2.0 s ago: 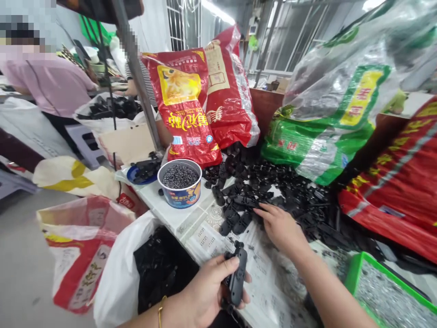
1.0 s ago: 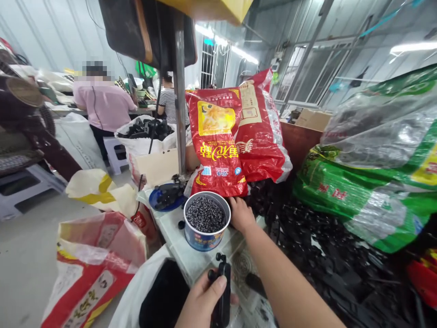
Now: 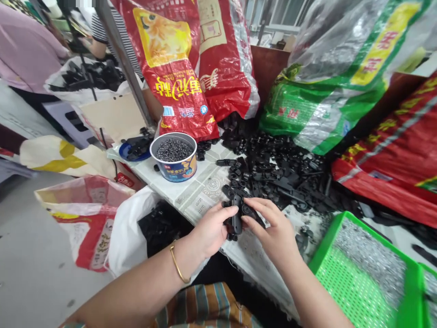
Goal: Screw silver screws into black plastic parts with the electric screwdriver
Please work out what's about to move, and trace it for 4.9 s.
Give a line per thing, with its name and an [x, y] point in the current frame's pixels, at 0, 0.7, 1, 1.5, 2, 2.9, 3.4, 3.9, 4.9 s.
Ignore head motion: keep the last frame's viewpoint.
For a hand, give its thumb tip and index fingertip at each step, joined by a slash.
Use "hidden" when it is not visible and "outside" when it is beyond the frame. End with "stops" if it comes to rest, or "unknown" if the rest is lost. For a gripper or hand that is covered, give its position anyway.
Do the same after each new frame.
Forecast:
black plastic assembly: [234, 217] [248, 233] [250, 235] [253, 237] [257, 240] hidden hidden [254, 238] [264, 238]
left hand: [239, 207]/[241, 203] [260, 229]/[258, 221] unknown
right hand: [247, 217]/[244, 202] [266, 246]/[258, 228] unknown

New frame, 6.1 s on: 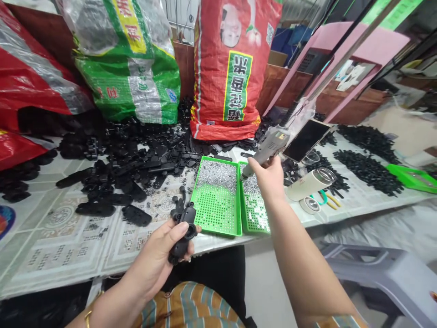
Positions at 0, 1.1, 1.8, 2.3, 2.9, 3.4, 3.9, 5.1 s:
grey electric screwdriver: [268, 149] [308, 182] [300, 201] [286, 194] [278, 202] [292, 195] [304, 190] [262, 166]
black plastic assembly: [182, 232] [198, 231] [197, 230] [195, 230] [194, 230] [175, 228] hidden hidden
black plastic part with knobbed arms: [179, 201] [179, 201] [179, 201] [179, 201] [179, 201] [179, 201] [179, 201] [163, 198]
left hand: [188, 222]/[191, 226] [200, 221]/[204, 225] [200, 220]/[200, 227] [200, 220]/[203, 226] [199, 220]/[201, 228] [178, 229]/[181, 232] [138, 255]/[141, 236] [157, 206]/[160, 204]
right hand: [253, 158]/[267, 150] [291, 185]/[281, 176] [334, 212]/[274, 184] [270, 206]/[235, 185] [251, 224]/[220, 209] unknown

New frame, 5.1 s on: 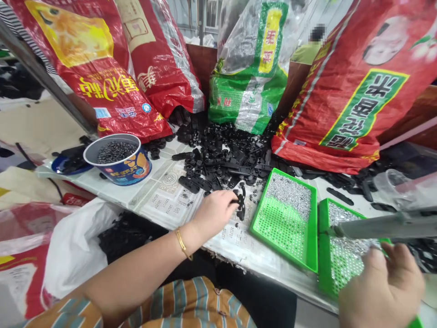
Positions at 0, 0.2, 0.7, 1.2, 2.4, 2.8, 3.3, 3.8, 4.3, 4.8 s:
black plastic part with knobbed arms: [240, 200] [236, 203] [205, 219] [203, 221] [209, 226] [210, 226] [209, 230] [210, 231] [203, 219] [198, 213]
left hand: [238, 206]/[240, 205] [227, 199]/[227, 202] [208, 203]/[209, 203] [209, 210]/[208, 206] [215, 218]/[217, 214] [216, 219]/[218, 214] [218, 220]/[218, 217] [218, 221]/[217, 218] [207, 211]/[208, 212] [204, 212]/[206, 212]
right hand: [373, 257]/[396, 244] [287, 237]/[289, 216] [222, 218]/[222, 215] [236, 201]/[238, 204] [221, 214]/[226, 221] [220, 214]/[226, 220] [219, 217]/[226, 221] [218, 217]/[225, 222] [216, 212]/[219, 220] [233, 194]/[233, 196]

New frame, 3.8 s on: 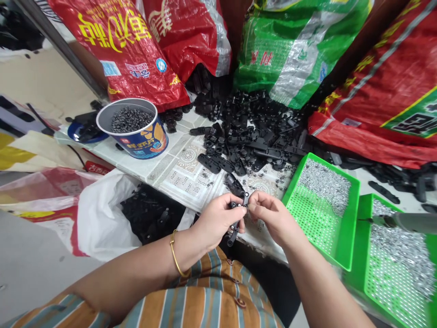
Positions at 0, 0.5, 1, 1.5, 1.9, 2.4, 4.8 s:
black plastic part with knobbed arms: [237, 219] [229, 205] [224, 198] [232, 198] [233, 201] [236, 204] [265, 208]
left hand: [245, 209]/[243, 204] [233, 197]/[233, 197] [229, 197]/[230, 196] [242, 198]/[241, 195] [245, 201]/[241, 198] [238, 195]/[239, 194] [208, 102]/[209, 102]
right hand: [247, 205]/[253, 210] [243, 198]/[244, 206] [259, 179]/[258, 180] [245, 204]/[247, 204] [247, 206]/[244, 206] [246, 200]/[247, 206] [263, 196]/[257, 201]

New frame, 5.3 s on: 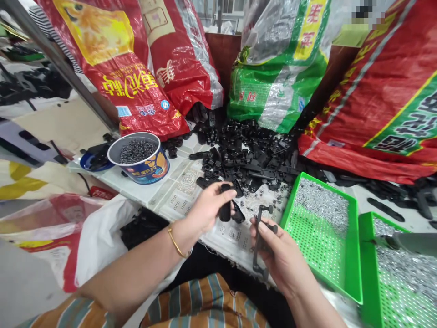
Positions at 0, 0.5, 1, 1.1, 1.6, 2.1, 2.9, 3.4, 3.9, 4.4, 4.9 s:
black plastic part with knobbed arms: [261, 241] [257, 245] [257, 236] [257, 235] [256, 242] [252, 240] [244, 231] [246, 228] [241, 225] [240, 222] [241, 229]
oblong black plastic cover: [225, 202] [241, 227] [239, 224] [238, 218] [236, 228] [236, 231] [235, 225] [235, 219] [228, 211] [228, 213] [233, 224]
left hand: [237, 191]/[231, 187] [242, 217]/[244, 215] [235, 213]/[240, 214] [235, 220]/[238, 211] [236, 217]/[243, 215] [239, 223]/[245, 218] [238, 217]/[243, 216] [248, 234]/[246, 213] [240, 223]/[236, 203] [238, 225]/[227, 196] [242, 233]/[236, 204]
right hand: [258, 224]/[252, 222] [253, 227]/[248, 224] [255, 223]/[251, 220] [254, 223]/[252, 221] [253, 225]/[250, 224] [246, 222]/[245, 221] [243, 224]/[244, 221] [248, 223]/[250, 218] [242, 235]/[249, 230] [243, 237]/[246, 230] [242, 225]/[248, 231]

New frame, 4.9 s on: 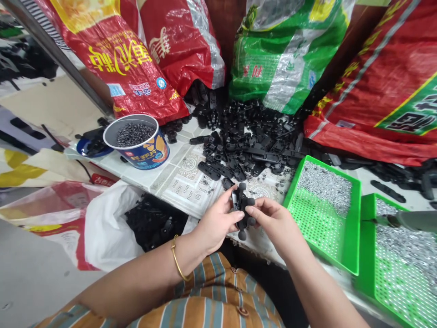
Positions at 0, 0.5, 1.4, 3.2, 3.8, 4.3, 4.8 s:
black plastic part with knobbed arms: [244, 210] [246, 211] [242, 212] [263, 217] [240, 186] [243, 192] [249, 196]
oblong black plastic cover: [237, 206] [238, 209] [236, 208] [283, 208] [251, 205] [246, 204] [244, 202]
left hand: [246, 214]/[239, 187] [242, 209]/[242, 189] [244, 216]/[242, 195] [273, 216]/[266, 198] [251, 194]/[242, 180] [246, 194]/[239, 187] [244, 195]/[239, 191]
right hand: [246, 207]/[251, 212] [246, 207]/[253, 209] [241, 209]/[244, 201] [296, 213]/[294, 210] [269, 211]/[267, 213] [259, 208]/[262, 212] [260, 207]/[261, 210]

